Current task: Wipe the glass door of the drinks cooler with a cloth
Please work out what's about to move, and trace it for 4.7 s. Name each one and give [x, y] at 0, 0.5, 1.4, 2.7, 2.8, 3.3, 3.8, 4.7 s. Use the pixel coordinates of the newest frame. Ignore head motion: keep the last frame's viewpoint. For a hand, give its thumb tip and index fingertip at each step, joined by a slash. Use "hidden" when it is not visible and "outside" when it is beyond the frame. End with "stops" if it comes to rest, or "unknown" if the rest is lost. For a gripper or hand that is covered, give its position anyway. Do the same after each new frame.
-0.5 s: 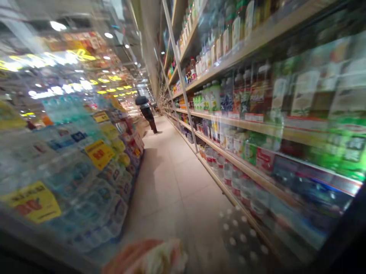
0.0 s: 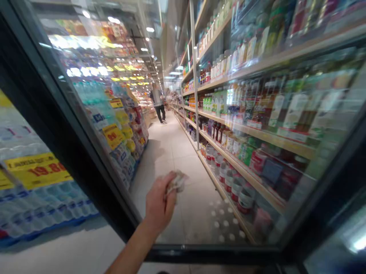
crumpled whitish cloth: [177, 183] [185, 191] [344, 81] [76, 133] [121, 129] [105, 130] [86, 141] [247, 119]
left hand: [168, 187]/[173, 173] [179, 179]/[194, 167] [177, 157]/[165, 132] [109, 130]/[82, 107] [146, 134]/[131, 106] [126, 130]/[106, 105] [113, 140]/[94, 117] [247, 136]/[263, 116]

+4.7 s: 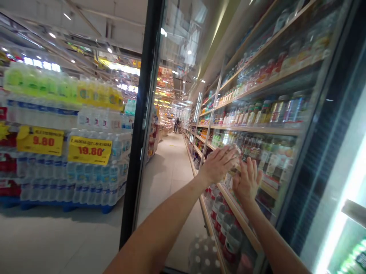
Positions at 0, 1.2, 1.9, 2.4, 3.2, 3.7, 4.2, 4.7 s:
crumpled whitish cloth: [230, 158] [234, 147] [285, 161] [253, 175] [225, 178] [262, 211] [221, 193] [198, 191]
left hand: [229, 166]/[237, 158] [190, 157]/[189, 142] [192, 162]/[190, 146] [188, 174]/[188, 160] [184, 182]/[186, 169] [182, 185]/[185, 173] [183, 190]/[185, 177] [169, 184]/[173, 172]
right hand: [235, 173]/[240, 160] [228, 158]/[227, 146] [272, 168]/[281, 155] [242, 185]/[243, 173] [217, 190]/[216, 177] [251, 217]/[256, 204] [218, 202]/[214, 192] [196, 204]/[189, 193]

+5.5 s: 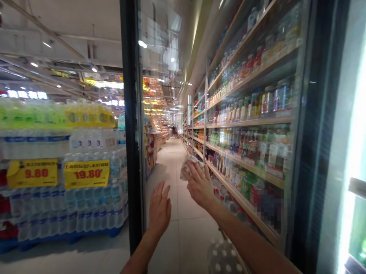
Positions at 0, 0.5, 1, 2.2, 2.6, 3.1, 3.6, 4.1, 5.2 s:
crumpled whitish cloth: [191, 170] [188, 199] [162, 182] [159, 185] [199, 195] [196, 174] [191, 164] [183, 153] [229, 151]
left hand: [166, 200]/[170, 187] [196, 205]/[197, 191] [168, 185]/[167, 175] [167, 188]/[165, 177] [202, 203]/[210, 196] [203, 183]/[204, 171] [196, 169]/[195, 154] [171, 161]/[165, 148] [197, 160]/[196, 146]
right hand: [189, 186]/[182, 173] [200, 207]/[194, 203] [210, 201]/[204, 193] [231, 186]/[228, 174] [229, 185]/[231, 172] [229, 185]/[231, 172] [211, 182]/[207, 170] [185, 164]/[184, 160] [227, 161]/[225, 152]

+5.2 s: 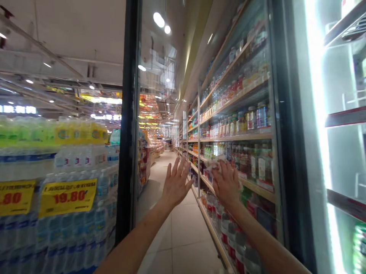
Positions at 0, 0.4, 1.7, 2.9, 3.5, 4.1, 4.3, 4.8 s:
crumpled whitish cloth: [221, 167] [241, 165] [210, 168] [169, 191] [162, 190] [190, 175] [204, 159] [236, 153]
left hand: [190, 177]/[189, 163] [188, 179]/[190, 166] [167, 189]/[167, 175] [147, 195]/[149, 178] [148, 188]/[147, 172] [172, 181]/[173, 168] [180, 182]/[181, 168] [196, 187]/[198, 173]
right hand: [219, 177]/[216, 168] [235, 175]/[234, 165] [206, 179]/[203, 168] [172, 199]/[161, 193] [166, 195]/[156, 189] [193, 184]/[185, 177] [201, 170]/[197, 159] [232, 163]/[234, 149]

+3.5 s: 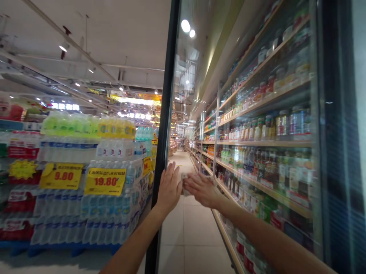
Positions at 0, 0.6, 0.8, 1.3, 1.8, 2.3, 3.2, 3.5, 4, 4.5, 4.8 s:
crumpled whitish cloth: [189, 184] [216, 175] [232, 161] [268, 157] [301, 171] [310, 175] [239, 201] [251, 176] [234, 178] [225, 186] [215, 218]
left hand: [179, 180]/[179, 166] [200, 178]/[202, 166] [207, 179]/[209, 167] [223, 186]/[225, 174] [224, 187]/[226, 175] [226, 196]/[228, 183] [220, 203]/[223, 190] [202, 200]/[204, 188] [193, 200]/[195, 188] [191, 203]/[194, 190] [192, 205]/[194, 192]
right hand: [194, 190]/[184, 183] [220, 183]/[212, 175] [229, 170]/[225, 159] [263, 168]/[267, 153] [292, 178]/[303, 164] [299, 179]/[305, 169] [237, 211]/[230, 198] [243, 185]/[240, 172] [229, 187]/[224, 175] [222, 196]/[215, 186] [219, 225]/[208, 219]

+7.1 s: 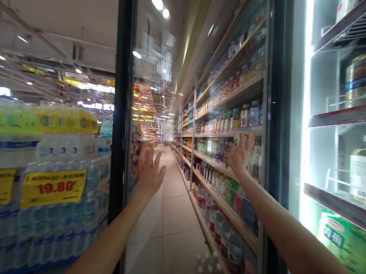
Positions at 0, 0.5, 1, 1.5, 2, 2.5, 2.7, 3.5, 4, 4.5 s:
crumpled whitish cloth: [243, 142] [240, 136] [197, 129] [164, 144] [157, 225] [145, 193] [142, 204] [183, 207] [204, 200] [244, 172]
left hand: [163, 165]/[160, 153] [159, 155]/[156, 142] [152, 164]/[150, 150] [140, 196]/[142, 180] [137, 216]/[144, 200] [129, 215]/[135, 196] [128, 213]/[131, 194] [161, 202]/[161, 186] [180, 195]/[180, 181] [187, 183]/[188, 169]
right hand: [234, 145]/[241, 133] [232, 136]/[239, 125] [191, 134]/[190, 121] [161, 155]/[154, 143] [161, 232]/[148, 229] [143, 205]/[133, 197] [139, 217]/[129, 209] [186, 215]/[175, 210] [205, 207]/[196, 201] [239, 179]/[238, 166]

